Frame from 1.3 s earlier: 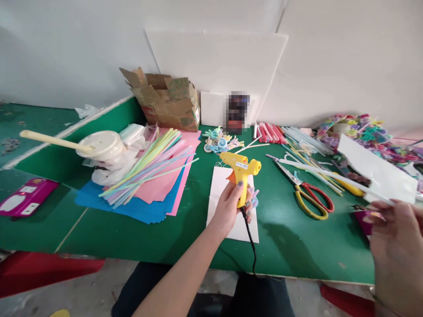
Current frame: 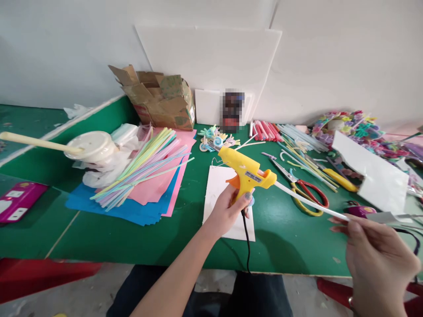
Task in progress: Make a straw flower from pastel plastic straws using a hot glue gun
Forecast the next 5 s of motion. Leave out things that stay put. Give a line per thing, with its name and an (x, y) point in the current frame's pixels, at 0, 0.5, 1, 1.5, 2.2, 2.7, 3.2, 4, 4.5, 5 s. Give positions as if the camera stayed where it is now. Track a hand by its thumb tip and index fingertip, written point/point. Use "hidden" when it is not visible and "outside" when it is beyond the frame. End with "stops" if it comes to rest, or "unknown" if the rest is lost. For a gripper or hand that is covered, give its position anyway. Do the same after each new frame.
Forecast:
yellow hot glue gun: (247, 172) (260, 181) (262, 181) (257, 179) (262, 180) (264, 183) (275, 187) (294, 174) (294, 167) (291, 167)
long translucent glue stick: (312, 204) (314, 213) (305, 205) (298, 202) (309, 209) (319, 212) (312, 216) (357, 201) (359, 176) (356, 175)
left hand: (253, 193)/(252, 192) (263, 201)/(260, 202) (263, 201)/(260, 201) (259, 201)/(258, 201) (266, 201)/(260, 199) (268, 203)/(269, 205) (268, 201)/(279, 210) (247, 185)/(252, 189) stops
right hand: (341, 219)/(345, 221) (309, 216)/(304, 208) (315, 214)/(305, 204) (308, 211)/(300, 200) (300, 207)/(303, 192) (253, 223)/(252, 218) (259, 219)/(254, 216) (291, 195)/(293, 195) (296, 184)/(298, 186) (295, 184)/(296, 182)

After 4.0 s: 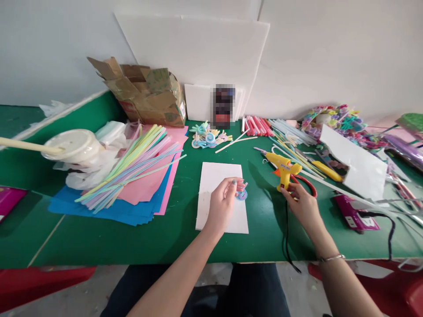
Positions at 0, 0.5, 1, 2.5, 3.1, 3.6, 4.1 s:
long translucent glue stick: (340, 190) (343, 167) (341, 166) (334, 159) stops
blue and purple straw flower: (241, 192) (241, 192) (241, 192) (241, 192) (229, 190) (231, 192) (232, 192)
white paper sheet: (222, 196) (222, 196) (222, 196) (214, 194) stops
left hand: (238, 179)/(243, 183) (237, 180)/(243, 183) (236, 181)/(243, 184) (206, 202)/(204, 178) (221, 184)/(226, 183) (226, 185)/(231, 184) (225, 186)/(231, 186)
right hand: (281, 188)/(283, 188) (286, 177)/(289, 179) (285, 177)/(287, 175) (317, 211)/(314, 212) (234, 182)/(235, 181) (231, 186)/(233, 183) (231, 186)/(233, 183)

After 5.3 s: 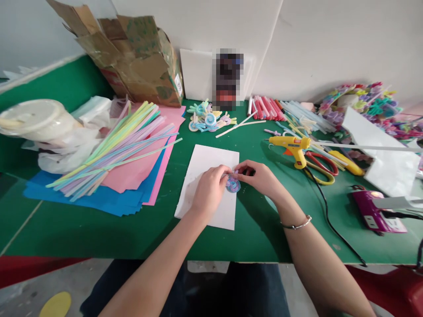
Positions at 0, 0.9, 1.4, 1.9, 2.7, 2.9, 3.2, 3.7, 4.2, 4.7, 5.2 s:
left hand: (224, 177)/(232, 176) (224, 178)/(233, 175) (214, 171)/(221, 169) (216, 179)/(220, 180) (222, 181)/(224, 183) (222, 181)/(224, 183) (222, 181)/(224, 182) (222, 181)/(224, 183) (218, 199)/(202, 174) (217, 207)/(205, 175) (228, 212)/(215, 182)
right hand: (232, 175)/(234, 173) (233, 175)/(235, 172) (233, 175)/(235, 173) (232, 175)/(235, 174) (228, 174)/(235, 173) (229, 175)/(235, 173) (229, 175)/(235, 173) (229, 175)/(234, 173) (229, 176)/(235, 174) (232, 177)/(237, 170) (235, 175)/(237, 164)

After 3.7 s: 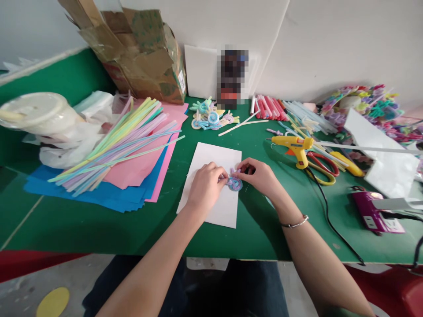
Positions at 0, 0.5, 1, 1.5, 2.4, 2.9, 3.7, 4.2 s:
blue and purple straw flower: (235, 181) (235, 182) (235, 182) (236, 181) (221, 180) stops
white paper sheet: (213, 183) (213, 182) (213, 183) (214, 177) (221, 163) stops
left hand: (224, 179)/(226, 181) (220, 196)/(204, 171) (219, 205)/(207, 172) (230, 210)/(217, 179) (191, 184)/(198, 161) (208, 170)/(212, 170) (215, 177)/(217, 178) (215, 177)/(217, 177)
right hand: (231, 173)/(237, 171) (231, 174)/(238, 172) (234, 175)/(239, 168) (237, 173)/(239, 163) (248, 167)/(244, 159) (250, 164)/(249, 160) (228, 178)/(233, 180) (228, 178)/(233, 180)

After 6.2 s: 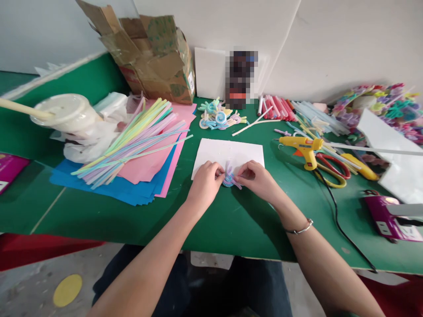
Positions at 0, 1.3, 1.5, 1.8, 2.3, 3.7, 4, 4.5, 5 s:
left hand: (221, 175)/(223, 175) (221, 175)/(224, 176) (221, 175)/(224, 176) (221, 175)/(224, 176) (222, 175)/(224, 175) (132, 161)/(139, 154) (128, 162)/(133, 160) (143, 157)/(149, 158) (134, 159)/(141, 150)
right hand: (235, 178)/(240, 177) (235, 178)/(240, 174) (235, 177)/(241, 174) (235, 178)/(241, 174) (235, 178)/(240, 175) (256, 161)/(257, 165) (257, 159)/(256, 163) (181, 168)/(187, 158) (175, 114)/(169, 125)

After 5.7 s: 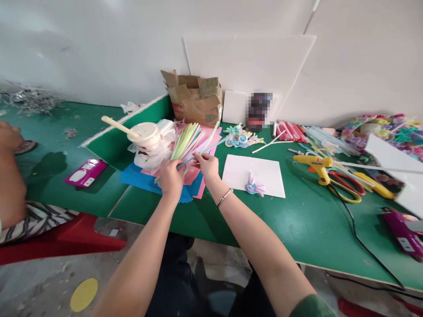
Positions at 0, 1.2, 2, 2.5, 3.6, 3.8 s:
green and blue straw pair: (206, 150) (295, 160) (307, 162) (306, 161) (305, 162) (314, 163)
left hand: (182, 167)/(185, 164) (246, 171)/(247, 170) (253, 174)/(254, 174) (253, 174)/(261, 169) (257, 174)/(258, 174) (256, 168)/(253, 170)
right hand: (195, 143)/(197, 158) (291, 156)/(282, 157) (270, 164)/(265, 168) (276, 162)/(271, 165) (272, 163)/(268, 167) (271, 164)/(266, 167)

